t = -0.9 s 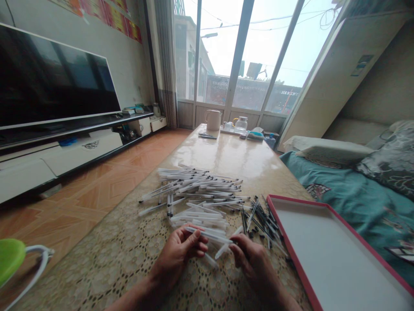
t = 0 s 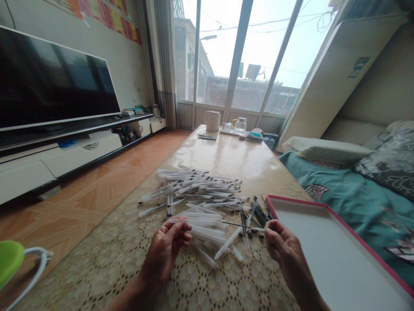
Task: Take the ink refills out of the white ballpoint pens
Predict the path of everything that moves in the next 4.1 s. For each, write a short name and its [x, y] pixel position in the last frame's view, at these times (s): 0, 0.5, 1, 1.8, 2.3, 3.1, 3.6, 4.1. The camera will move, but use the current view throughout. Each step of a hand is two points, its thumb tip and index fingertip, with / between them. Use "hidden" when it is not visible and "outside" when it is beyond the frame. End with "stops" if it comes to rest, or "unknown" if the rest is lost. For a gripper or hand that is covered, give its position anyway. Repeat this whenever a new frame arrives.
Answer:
white ballpoint pen: hidden hidden hidden [219, 202] [212, 238] [217, 256] [218, 258] [247, 242]
translucent pen cap: hidden hidden hidden hidden [198, 233] hidden hidden [181, 226]
left hand: [187, 222]/[185, 221] [178, 217]/[169, 207] [184, 221]/[181, 218] [190, 224]/[188, 224] [204, 235]/[201, 241] [213, 247]/[207, 262] [213, 254]/[212, 265] [192, 224]/[192, 235]
right hand: [264, 228]/[267, 236] [276, 227]/[279, 221] [243, 231]/[240, 229] [235, 209]/[232, 208] [230, 249]/[226, 248] [226, 260]/[233, 265] [226, 261]/[229, 269] [243, 248]/[250, 258]

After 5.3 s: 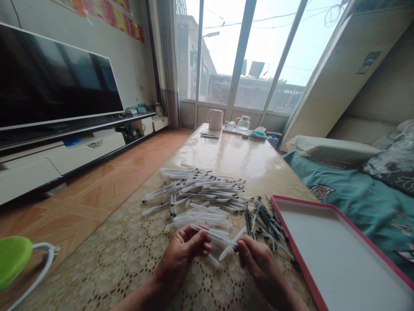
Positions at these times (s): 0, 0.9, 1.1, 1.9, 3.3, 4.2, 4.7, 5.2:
white ballpoint pen: [213, 236] [211, 235] [212, 235] [211, 234] [209, 231] [182, 204] hidden hidden
left hand: [205, 232]/[207, 232] [206, 232]/[204, 234] [205, 231]/[204, 233] [205, 230]/[204, 233] [202, 229]/[202, 229] [184, 215]/[162, 198] [195, 221]/[189, 210] [198, 224]/[197, 219]
right hand: [240, 245]/[242, 262] [237, 245]/[238, 256] [237, 244]/[237, 255] [239, 244]/[238, 256] [239, 246]/[242, 253] [268, 226]/[268, 224] [236, 211]/[230, 210] [231, 204]/[228, 205]

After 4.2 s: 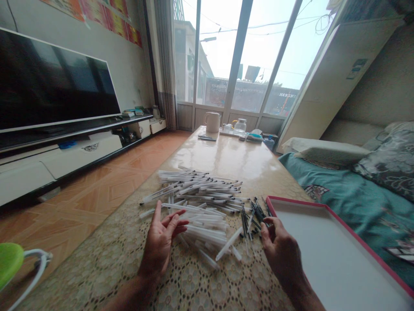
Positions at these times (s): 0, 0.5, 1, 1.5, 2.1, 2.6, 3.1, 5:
white ballpoint pen: hidden [217, 203] [215, 205] [220, 225] [216, 261] [250, 242] [243, 240] hidden
translucent pen cap: hidden hidden hidden [205, 223] [198, 231] [192, 240] [182, 211] [186, 205]
left hand: [181, 217]/[160, 201] [192, 223]/[187, 212] [195, 226]/[194, 221] [199, 228]/[197, 219] [212, 251]/[211, 262] [197, 229]/[199, 240] [188, 218]/[177, 201] [208, 252]/[206, 247]
right hand: [263, 226]/[263, 224] [232, 212]/[227, 211] [228, 205]/[225, 206] [243, 233]/[242, 233] [221, 262]/[224, 283] [244, 248]/[249, 258] [243, 244]/[244, 256] unknown

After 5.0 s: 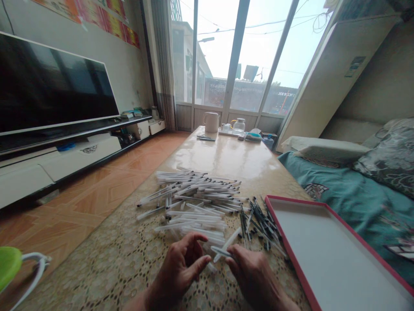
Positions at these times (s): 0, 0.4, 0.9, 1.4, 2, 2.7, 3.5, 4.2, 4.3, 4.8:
white ballpoint pen: hidden [219, 256] [209, 241] [210, 241] [209, 240] [209, 239] [209, 239] [195, 228] hidden hidden
ink refill with black tip: hidden hidden hidden hidden hidden hidden [214, 241] [261, 227] [262, 217] hidden
left hand: [206, 253]/[204, 248] [212, 257]/[214, 252] [200, 236]/[199, 236] [200, 235]/[199, 236] [200, 235]/[199, 236] [201, 234]/[198, 235] [200, 234]/[198, 235] [191, 226]/[189, 226] [194, 228]/[191, 222] [198, 234]/[197, 234]

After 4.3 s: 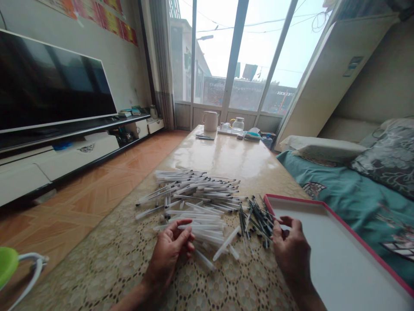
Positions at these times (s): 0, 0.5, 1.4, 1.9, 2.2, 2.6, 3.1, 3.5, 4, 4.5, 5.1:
white ballpoint pen: hidden hidden [226, 209] [212, 249] [215, 259] [220, 269] [217, 258] [220, 262] [240, 243] [231, 252] [210, 241]
translucent pen cap: hidden hidden [213, 206] [199, 245] hidden hidden hidden hidden [199, 237] [163, 221] [163, 221]
left hand: [193, 227]/[190, 221] [197, 233]/[195, 233] [200, 236]/[199, 237] [206, 246]/[204, 248] [208, 260]/[212, 259] [215, 265]/[208, 280] [213, 243]/[201, 268] [215, 257]/[201, 271] [199, 228]/[199, 240] [205, 237]/[204, 232] [201, 234]/[205, 235]
right hand: [278, 223]/[282, 221] [246, 230]/[242, 232] [242, 214]/[239, 215] [226, 257]/[226, 261] [223, 264]/[223, 279] [222, 271]/[234, 284] [221, 264]/[229, 269] [222, 268]/[221, 274] [241, 247]/[246, 257] [229, 254]/[225, 256] [238, 246]/[238, 266]

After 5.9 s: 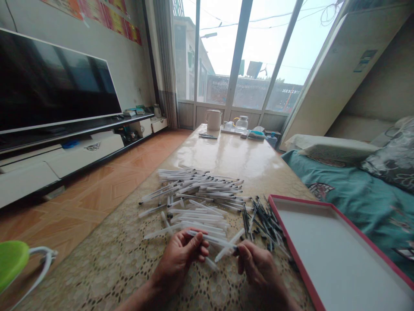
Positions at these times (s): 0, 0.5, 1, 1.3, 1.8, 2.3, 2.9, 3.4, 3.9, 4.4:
white ballpoint pen: [212, 239] [213, 240] [212, 239] [212, 239] [212, 240] [211, 239] [203, 232] hidden hidden hidden
ink refill with black tip: hidden hidden hidden hidden hidden [215, 241] [230, 234] hidden hidden hidden
left hand: [204, 235]/[206, 235] [205, 235]/[207, 236] [205, 235]/[206, 236] [205, 234]/[206, 236] [204, 235]/[206, 236] [203, 234]/[205, 234] [198, 229]/[200, 228] [196, 225]/[185, 209] [196, 230]/[193, 226] [200, 233]/[199, 232]
right hand: [239, 249]/[236, 262] [239, 249]/[237, 260] [238, 249]/[235, 254] [238, 248]/[235, 252] [239, 248]/[234, 258] [239, 247]/[236, 256] [250, 237]/[253, 245] [283, 224]/[288, 218] [240, 229]/[234, 226] [235, 210]/[231, 210]

